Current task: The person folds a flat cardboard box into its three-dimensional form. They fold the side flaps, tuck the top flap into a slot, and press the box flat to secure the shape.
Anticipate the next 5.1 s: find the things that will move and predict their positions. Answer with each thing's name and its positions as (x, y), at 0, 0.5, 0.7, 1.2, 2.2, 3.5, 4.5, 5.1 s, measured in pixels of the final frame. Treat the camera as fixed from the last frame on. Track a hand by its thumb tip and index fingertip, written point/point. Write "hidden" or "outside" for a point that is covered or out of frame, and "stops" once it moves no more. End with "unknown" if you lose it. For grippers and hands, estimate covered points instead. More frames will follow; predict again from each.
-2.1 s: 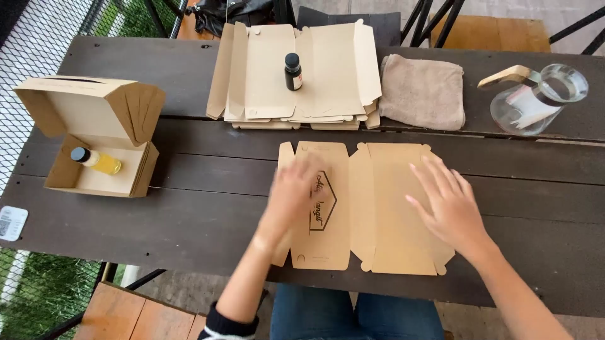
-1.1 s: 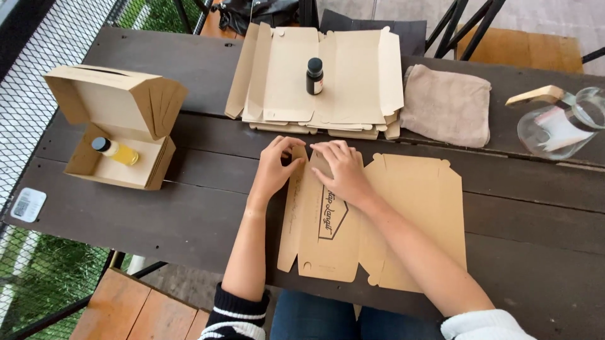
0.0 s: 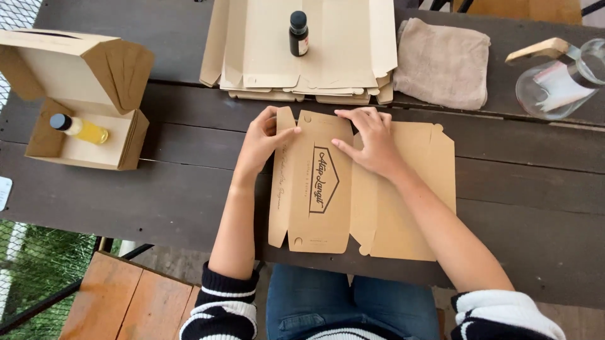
left hand: (302, 132)/(294, 117) (306, 138)/(296, 119) (302, 140)/(295, 120) (300, 138)/(298, 127) (296, 133)/(295, 128) (295, 133)/(289, 112) (299, 130)/(295, 111) (291, 126)/(284, 111)
right hand: (335, 143)/(335, 115) (344, 134)/(338, 116) (343, 139)/(339, 130) (342, 137)/(339, 127) (369, 122)/(368, 111) (363, 160)/(364, 153) (416, 152)/(429, 127) (442, 149)/(453, 120)

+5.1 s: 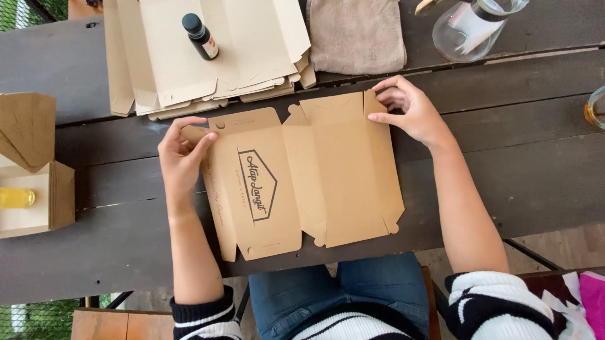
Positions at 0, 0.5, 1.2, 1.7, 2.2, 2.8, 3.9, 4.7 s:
flat printed cardboard box: (302, 176) (301, 177) (303, 179) (303, 181) (302, 186) (288, 142) (342, 188) (330, 182)
left hand: (215, 137)/(203, 123) (213, 135)/(202, 122) (216, 136)/(204, 124) (217, 137)/(205, 123) (219, 138)/(208, 123) (176, 136)/(152, 125) outside/(366, 329) (240, 144)/(242, 141)
right hand: (370, 120)/(373, 88) (371, 122)/(374, 114) (361, 131)/(356, 106) (358, 134)/(356, 119) (363, 138)/(350, 142) (373, 144)/(358, 99) (264, 143)/(257, 138) (255, 142)/(250, 131)

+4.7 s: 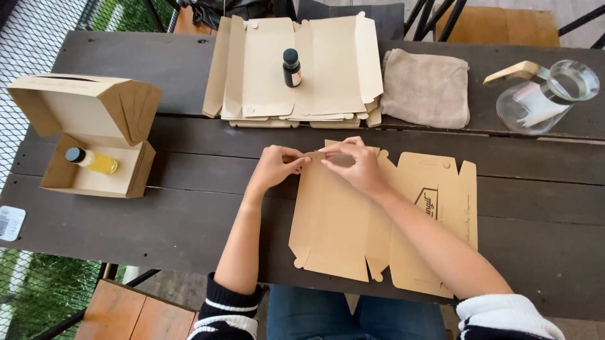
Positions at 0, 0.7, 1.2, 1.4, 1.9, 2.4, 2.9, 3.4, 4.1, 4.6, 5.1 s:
flat printed cardboard box: (382, 215) (383, 214) (384, 216) (385, 216) (385, 217) (381, 217) (379, 219) (378, 216) (361, 214) stops
left hand: (306, 162)/(307, 160) (305, 159)/(308, 155) (312, 154)/(313, 154) (320, 162)/(319, 144) (323, 162)/(321, 144) (320, 164)/(317, 143) (321, 171)/(319, 142) (322, 171)/(321, 148) (323, 155)/(316, 140) (322, 156)/(314, 141) (318, 159)/(310, 140)
right hand: (322, 163)/(321, 153) (348, 150)/(343, 137) (350, 168)/(351, 144) (351, 168)/(350, 147) (351, 180)/(351, 181) (362, 155)/(358, 145) (359, 162)/(356, 158) (382, 165)/(381, 138) (381, 170)/(389, 156) (377, 177)/(379, 179) (386, 165)/(381, 164)

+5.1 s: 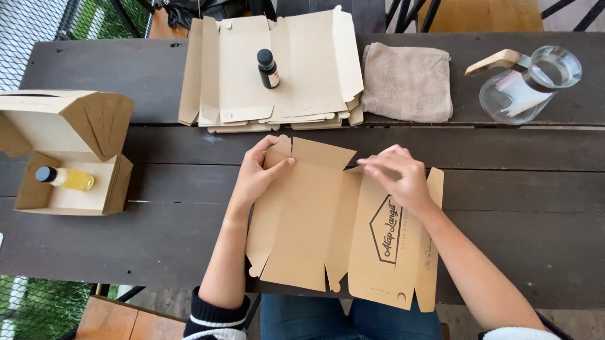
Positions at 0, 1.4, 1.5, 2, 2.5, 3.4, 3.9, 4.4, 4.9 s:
flat printed cardboard box: (342, 222) (332, 212) (331, 213) (328, 214) (326, 208) (321, 197) (320, 193) (321, 260) (348, 232)
left hand: (296, 164)/(287, 145) (277, 158)/(267, 145) (277, 158)/(267, 145) (278, 158)/(267, 143) (269, 158)/(259, 144) (254, 150)/(241, 135) (254, 149)/(241, 136) outside/(169, 339) outside/(284, 312)
right hand: (366, 166)/(361, 165) (384, 176)/(388, 163) (382, 176)/(383, 164) (378, 180)/(365, 172) (385, 169)/(383, 165) (419, 157)/(418, 134) (421, 151)/(420, 139) (518, 220)/(514, 202) (447, 203)/(435, 201)

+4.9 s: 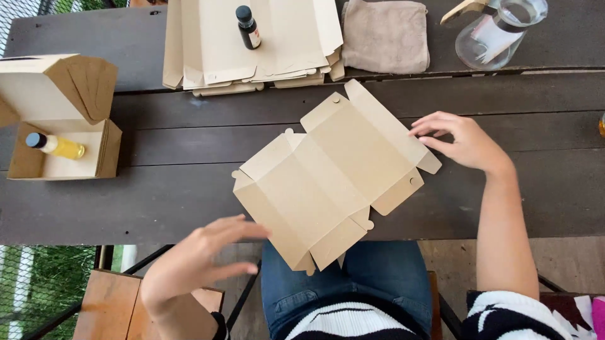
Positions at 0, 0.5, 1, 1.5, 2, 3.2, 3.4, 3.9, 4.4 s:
flat printed cardboard box: (331, 176) (332, 176) (327, 204) (327, 204) (325, 201) (327, 204) (333, 184) (336, 170) (329, 196)
left hand: (255, 272)/(270, 236) (291, 238)/(299, 204) (326, 157)/(326, 120) (337, 166)/(314, 132) (335, 164)/(311, 132) (319, 153)/(316, 126) (331, 169)/(327, 134) (343, 177)/(329, 144) (334, 192)/(330, 185)
right hand: (420, 138)/(411, 138) (394, 133)/(386, 114) (330, 126)/(332, 131) (324, 148)/(314, 138) (340, 157)/(324, 136) (344, 137)/(338, 127) (357, 108)/(352, 106) (373, 95)/(371, 90) (393, 195)/(376, 183)

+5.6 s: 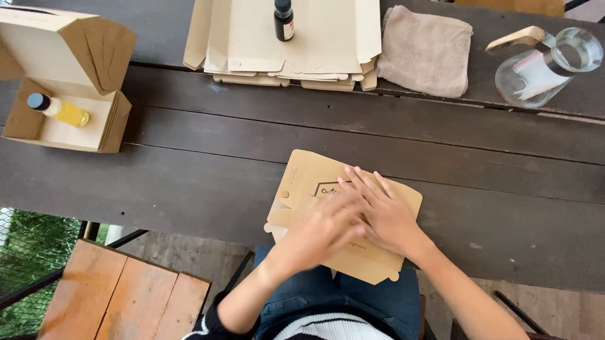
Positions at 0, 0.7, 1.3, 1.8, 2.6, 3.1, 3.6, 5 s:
flat printed cardboard box: (342, 215) (344, 218) (336, 222) (346, 203) (344, 202) (340, 208) (341, 211) (342, 218)
left hand: (365, 233)/(367, 209) (318, 192)/(318, 161) (308, 207)/(316, 177) (321, 132)/(317, 125) (320, 125)/(316, 125) (321, 132)/(319, 129) (324, 136)/(325, 131) (330, 140)/(332, 137)
right hand: (347, 219)/(340, 186) (345, 275)/(335, 216) (381, 225)/(367, 187) (385, 149)/(386, 137) (387, 135)/(385, 136) (383, 140)/(380, 146) (381, 145)/(379, 151) (349, 144)/(351, 150)

